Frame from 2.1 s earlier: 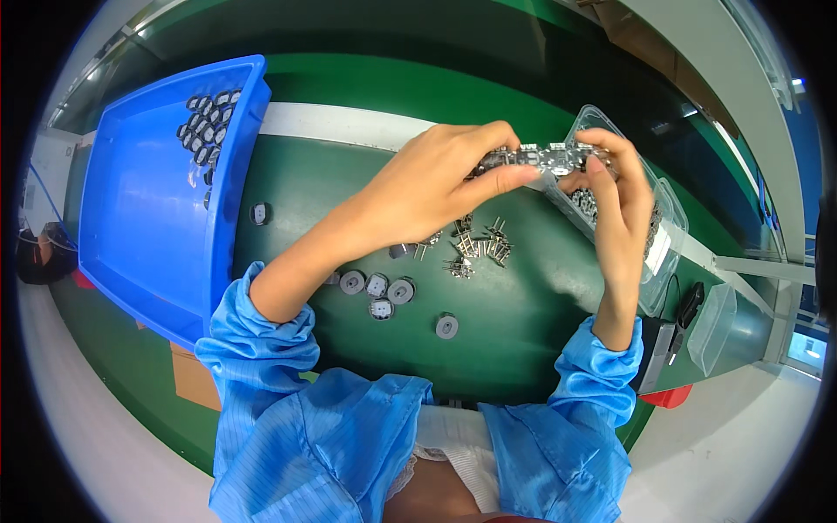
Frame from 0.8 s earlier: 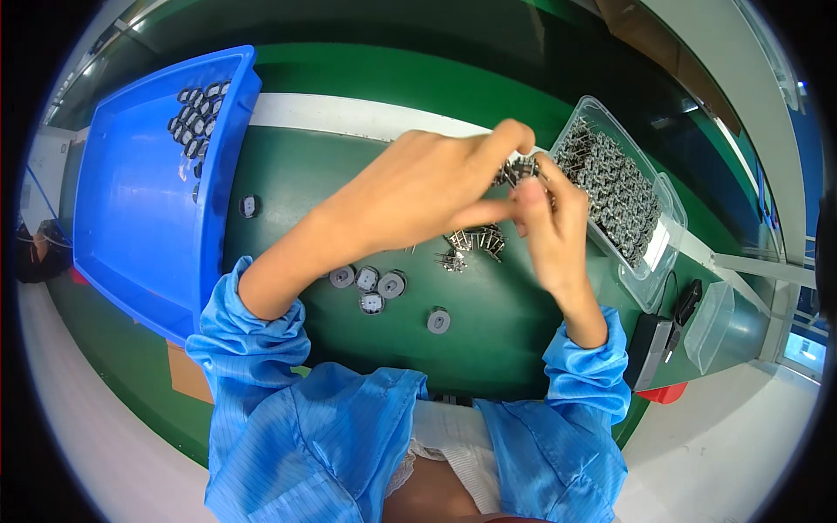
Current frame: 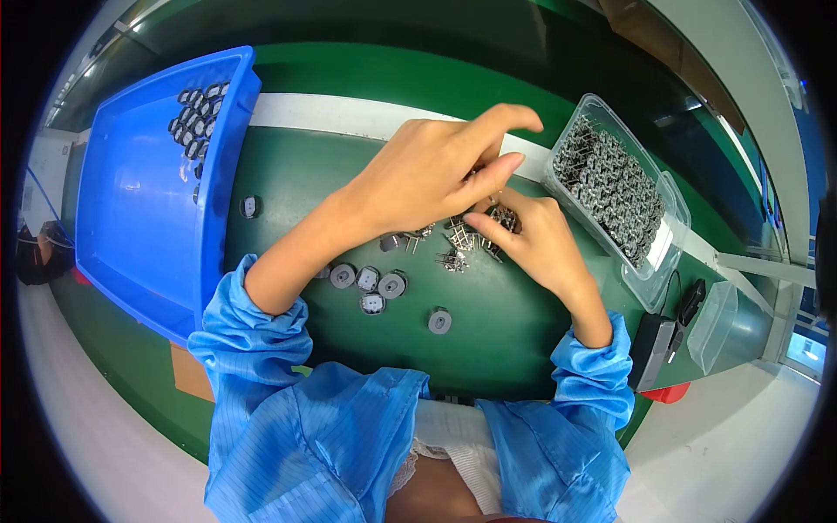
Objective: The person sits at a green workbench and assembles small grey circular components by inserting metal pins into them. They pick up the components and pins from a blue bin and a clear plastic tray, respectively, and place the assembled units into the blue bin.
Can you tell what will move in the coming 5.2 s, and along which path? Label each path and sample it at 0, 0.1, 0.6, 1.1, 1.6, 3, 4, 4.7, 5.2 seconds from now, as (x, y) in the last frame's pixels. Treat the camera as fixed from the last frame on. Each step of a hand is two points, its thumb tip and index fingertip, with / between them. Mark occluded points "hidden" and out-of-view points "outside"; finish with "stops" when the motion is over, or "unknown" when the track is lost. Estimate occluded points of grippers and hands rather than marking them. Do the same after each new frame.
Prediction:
bunch of metal pin inserts: (489, 199) (488, 201) (480, 187) (469, 171) (507, 170) (462, 221) (469, 210) (487, 193) (495, 200)
left hand: (507, 167)/(528, 128) (508, 162)/(521, 130) (514, 147)/(507, 153) (470, 105)/(485, 99) (513, 141)/(507, 144) (460, 227)/(452, 203) (466, 159)/(471, 155) (482, 165)/(481, 178) (496, 157)/(486, 203)
right hand: (472, 217)/(486, 217) (471, 227)/(488, 219) (461, 181)/(502, 172) (452, 152)/(475, 151) (525, 123)/(515, 145) (602, 121)/(603, 109) (448, 235)/(497, 211) (494, 192)/(496, 188) (517, 212)/(501, 203)

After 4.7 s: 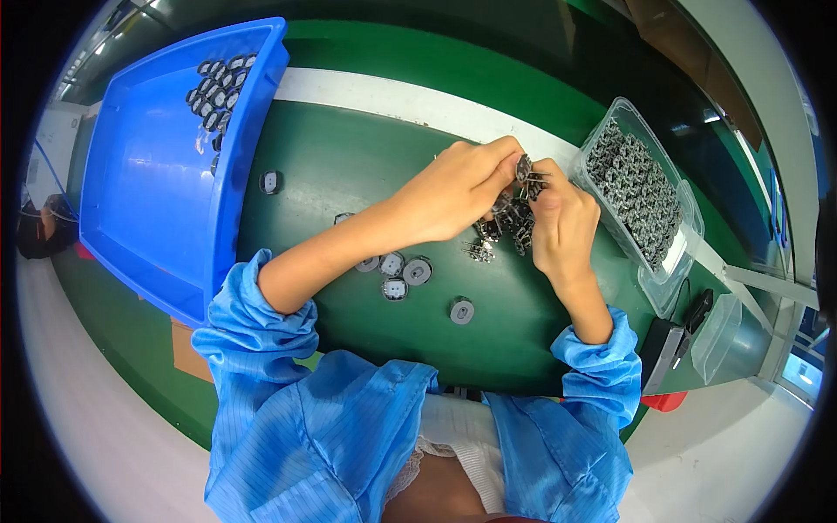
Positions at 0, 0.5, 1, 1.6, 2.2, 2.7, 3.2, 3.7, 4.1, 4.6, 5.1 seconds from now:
bunch of metal pin inserts: (522, 186) (533, 192) (522, 199) (521, 217) (497, 217) stops
grey round component: hidden hidden hidden hidden hidden hidden (434, 158) (463, 142) (480, 149) (490, 162) (485, 168)
metal pin insert: hidden hidden hidden hidden (582, 198) (559, 175) (483, 168) (482, 155) (495, 149) (497, 159) (495, 165)
left hand: (517, 157)/(512, 170) (535, 150)/(520, 195) (533, 169)/(507, 186) (537, 182)/(512, 190) (512, 196)/(491, 193) (426, 240)/(422, 221) (453, 203)/(449, 168) (471, 191)/(488, 137) (489, 195)/(493, 147) (496, 192)/(499, 152) (480, 194)/(500, 159)
right hand: (532, 185)/(527, 182) (556, 206)/(532, 197) (483, 221)/(535, 132) (541, 203)/(560, 120) (608, 161)/(562, 202) (505, 162)/(529, 164) (482, 193)/(475, 163) (500, 176)/(507, 161) (507, 166)/(519, 150) (515, 168)/(522, 154) (502, 181)/(491, 152)

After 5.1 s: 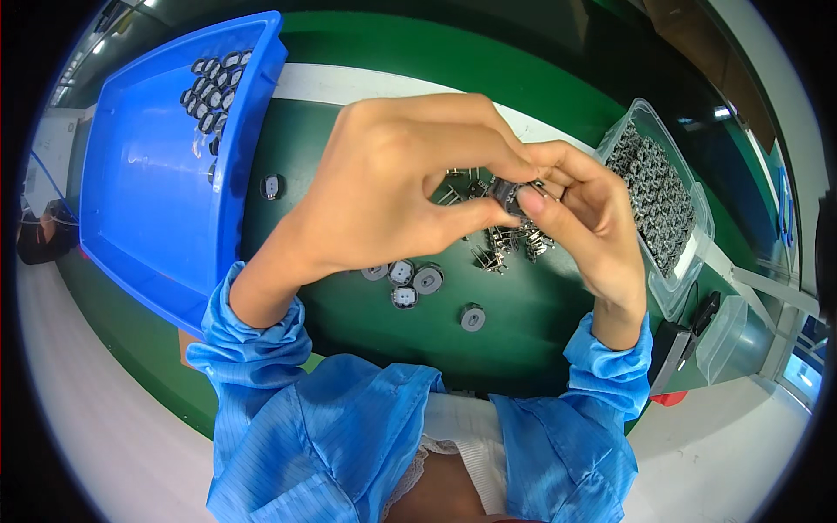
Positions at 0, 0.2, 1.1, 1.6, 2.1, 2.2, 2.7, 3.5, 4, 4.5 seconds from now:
grey round component: (510, 197) (496, 199) (496, 72) (436, 58) stops
metal pin insert: (522, 195) (511, 195) (496, 70) (435, 56) (435, 56) (435, 56) (435, 56) (435, 56) (435, 56) hidden
grey round component: hidden hidden hidden (403, 151) (444, 205) (463, 207) (449, 174) (449, 205) (450, 210) (458, 214)
metal pin insert: hidden hidden hidden (498, 145) (486, 197) (488, 196) (500, 167) (463, 195) (461, 197) (471, 205)
left hand: (496, 207)/(520, 173) (488, 209)/(505, 177) (386, 223)/(388, 193) (416, 165)/(412, 144) (454, 219)/(447, 195) (449, 223)/(431, 210) (452, 205)/(460, 157) (458, 226)/(439, 182) (458, 221)/(442, 184) (454, 229)/(426, 212)
right hand: (521, 195)/(509, 161) (499, 198)/(493, 175) (512, 96)/(508, 68) (496, 145)/(473, 128) (489, 206)/(480, 180) (490, 201)/(483, 175) (488, 178)/(493, 162) (473, 194)/(474, 183) (471, 198)/(476, 186) (455, 209)/(442, 185)

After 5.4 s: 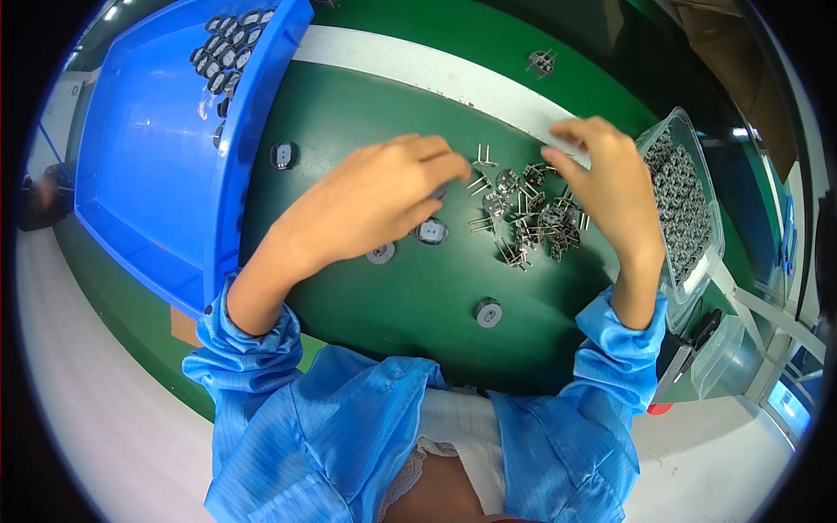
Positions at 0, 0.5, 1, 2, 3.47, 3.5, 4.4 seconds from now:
grey round component: (438, 191) (461, 157) (471, 159) (483, 196) (478, 210) (479, 207) (482, 200)
metal pin insert: hidden (545, 188) (514, 185) (495, 188) (498, 202) (495, 201) (496, 193)
left hand: (440, 208)/(460, 175) (479, 184)/(489, 151) (490, 197)/(496, 162) (497, 221)/(500, 171) (473, 220)/(483, 187) (472, 218)/(481, 185) (486, 218)/(477, 176)
right hand: (559, 137)/(563, 121) (552, 185)/(535, 158) (521, 193)/(524, 168) (502, 185)/(503, 169) (473, 216)/(465, 172) (472, 220)/(467, 170) (506, 188)/(519, 179)

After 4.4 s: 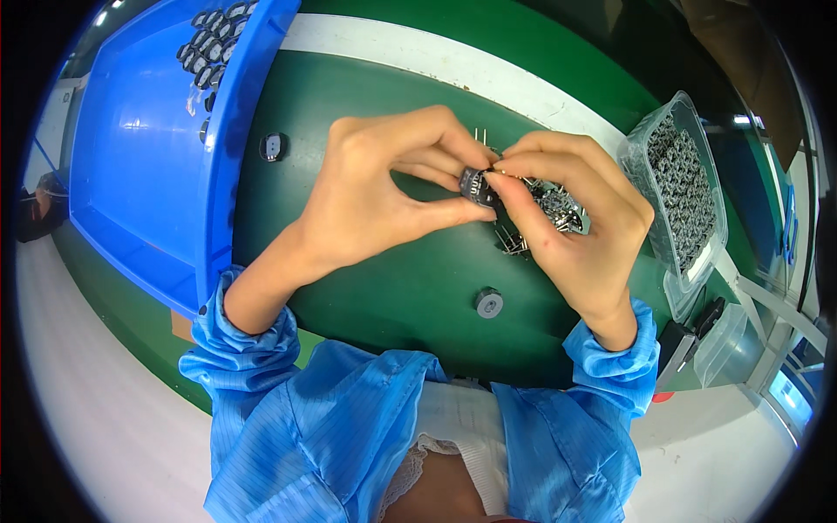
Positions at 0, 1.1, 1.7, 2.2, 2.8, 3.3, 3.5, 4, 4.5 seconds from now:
grey round component: (477, 187) (493, 203) (545, 50) (529, 37) stops
metal pin insert: (492, 179) (499, 209) (545, 49) (529, 36) (529, 36) (529, 36) (529, 36) (529, 36) hidden
grey round component: hidden hidden (434, 161) (423, 162) (440, 141) (469, 178) (468, 191) (470, 184) (523, 83)
metal pin insert: hidden hidden hidden hidden (474, 149) (482, 170) (479, 181) (484, 175) (529, 79)
left hand: (482, 206)/(472, 162) (473, 225)/(468, 199) (429, 180)/(436, 141) (422, 191)/(429, 144) (429, 169)/(431, 137) (462, 204)/(462, 161) (461, 221)/(463, 176) (459, 209)/(473, 159) (454, 221)/(472, 145)
right hand: (503, 174)/(516, 164) (472, 213)/(457, 170) (535, 50)/(537, 42) (506, 114)/(516, 111) (482, 148)/(488, 137) (488, 169)/(496, 156) (488, 182)/(494, 173) (476, 171)/(478, 134) (521, 90)/(512, 73)

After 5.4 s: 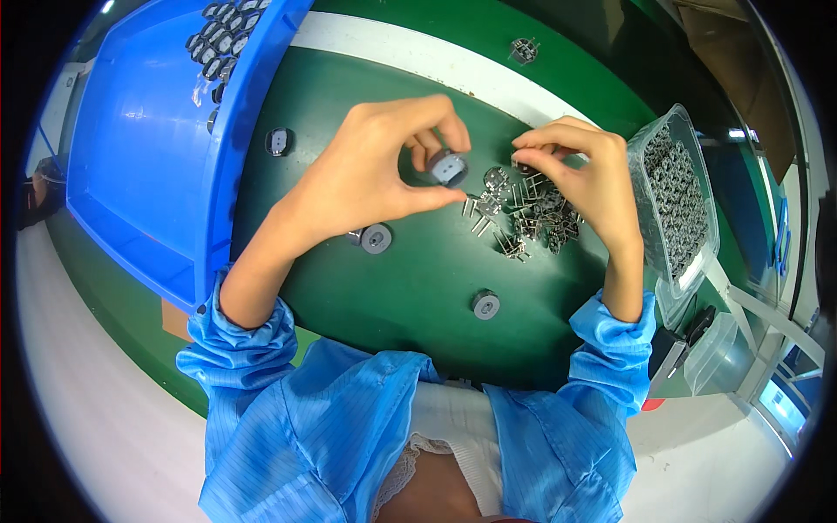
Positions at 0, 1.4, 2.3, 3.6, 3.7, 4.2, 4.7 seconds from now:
grey round component: (447, 167) (481, 187) hidden (501, 23) (501, 23) (501, 23) hidden
metal pin insert: (526, 165) (486, 178) (505, 196) (501, 22) (501, 22) hidden hidden
grey round component: (375, 238) (375, 238) hidden (444, 152) (456, 154) (478, 170) (478, 175)
metal pin insert: hidden hidden hidden (537, 187) (528, 180) (506, 189) (503, 172)
left hand: (453, 189)/(459, 151) (477, 208)/(483, 165) (475, 202)/(490, 181) (446, 173)/(454, 140) (452, 177)/(465, 138) (471, 199)/(501, 149) (470, 201)/(498, 149)
right hand: (523, 160)/(523, 149) (500, 179)/(498, 166) (492, 197)/(474, 164) (527, 195)/(527, 165) (531, 194)/(525, 164) (500, 190)/(502, 166) (502, 177)/(505, 162)

